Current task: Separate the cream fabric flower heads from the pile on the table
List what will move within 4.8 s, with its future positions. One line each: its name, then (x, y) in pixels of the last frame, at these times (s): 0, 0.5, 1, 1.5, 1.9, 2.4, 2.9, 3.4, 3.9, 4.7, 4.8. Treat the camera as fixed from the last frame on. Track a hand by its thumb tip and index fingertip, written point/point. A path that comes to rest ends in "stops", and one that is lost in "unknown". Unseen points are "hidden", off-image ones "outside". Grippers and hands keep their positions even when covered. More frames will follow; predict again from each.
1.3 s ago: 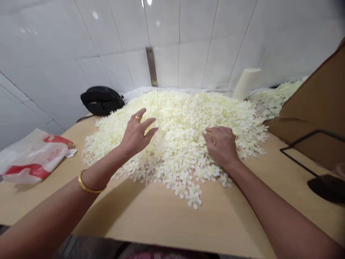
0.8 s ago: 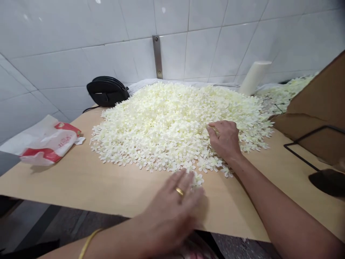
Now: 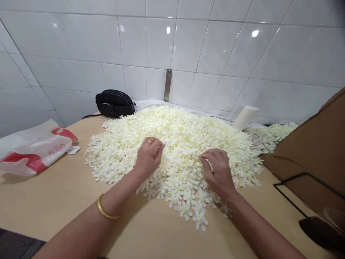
left hand: (164, 146)/(165, 151) (167, 155)/(167, 153) (162, 151)/(164, 152) (161, 152)/(163, 153) (163, 151)/(163, 156) (163, 152)/(163, 155) (167, 154)/(168, 144) (168, 158)/(171, 152) (168, 159)/(171, 153) (169, 154)/(170, 153) (167, 152)/(167, 150)
right hand: (202, 159)/(199, 160) (193, 156)/(189, 157) (174, 169)/(172, 167) (179, 145)/(177, 149) (188, 138)/(184, 136) (178, 140)/(174, 140) (179, 133)/(177, 134) (176, 139)/(174, 137) (173, 141)/(169, 142) (215, 187)/(210, 189) (213, 186)/(208, 189)

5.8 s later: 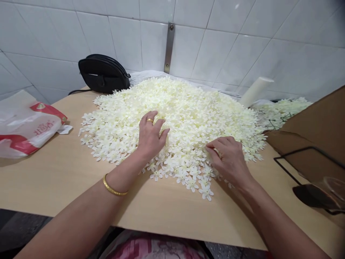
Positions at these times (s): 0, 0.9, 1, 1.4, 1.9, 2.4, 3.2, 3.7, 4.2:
cream fabric flower head: hidden hidden hidden hidden hidden hidden hidden (196, 120) (187, 125)
left hand: (168, 130)/(166, 123) (166, 129)/(164, 125) (166, 130)/(164, 126) (167, 130)/(165, 126) (171, 132)/(170, 128) (173, 131)/(171, 128) (172, 131)/(171, 128) (201, 118)/(199, 123) (189, 128)/(185, 124)
right hand: (210, 149)/(208, 151) (177, 163)/(171, 164) (179, 157)/(174, 158) (190, 149)/(183, 144) (215, 196)/(205, 190) (212, 192)/(201, 178) (204, 170)/(200, 174) (200, 121)/(194, 124) (189, 127)/(187, 122)

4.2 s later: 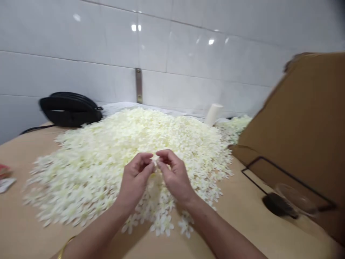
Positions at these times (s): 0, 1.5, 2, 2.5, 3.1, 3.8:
cream fabric flower head: (155, 160) (149, 166) (151, 165) (152, 164) (153, 161) (152, 160)
left hand: (156, 163)/(154, 158) (154, 168)/(150, 170) (152, 165)/(149, 170) (151, 161)/(152, 162) (156, 162)/(155, 164) (153, 162)/(150, 168)

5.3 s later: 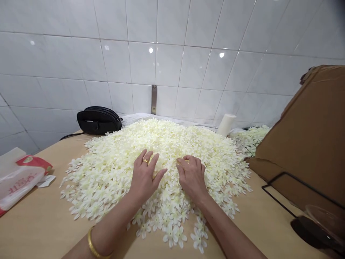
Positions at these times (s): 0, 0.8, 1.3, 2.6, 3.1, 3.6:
left hand: (163, 168)/(159, 156) (163, 171)/(159, 161) (163, 171)/(159, 161) (164, 168)/(161, 158) (160, 237)/(167, 217) unknown
right hand: (180, 164)/(177, 161) (185, 154)/(180, 154) (174, 155)/(170, 153) (217, 194)/(213, 196) (221, 221)/(214, 221) (219, 224)/(212, 216)

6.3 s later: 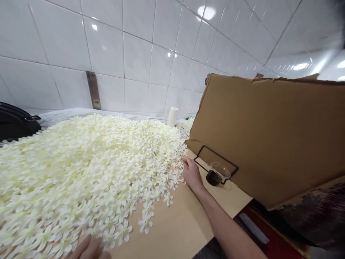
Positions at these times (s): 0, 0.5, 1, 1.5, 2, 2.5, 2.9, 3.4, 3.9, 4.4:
cream fabric flower head: hidden hidden (156, 156) (112, 162) (117, 163) (112, 165) (107, 168) hidden hidden hidden
right hand: (186, 164)/(181, 162) (183, 165)/(182, 166) (156, 155)/(160, 157) (110, 164)/(120, 160) (112, 166)/(114, 160) (111, 167)/(113, 161) (113, 167)/(114, 168) (120, 158)/(118, 162) (120, 166)/(122, 162) (128, 163)/(125, 160)

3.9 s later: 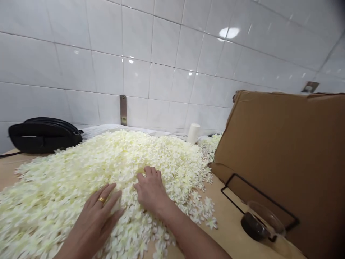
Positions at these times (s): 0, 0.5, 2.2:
left hand: (121, 211)/(123, 193) (120, 216)/(123, 195) (117, 215)/(123, 202)
right hand: (136, 185)/(138, 180) (144, 183)/(141, 179) (144, 181)/(141, 180)

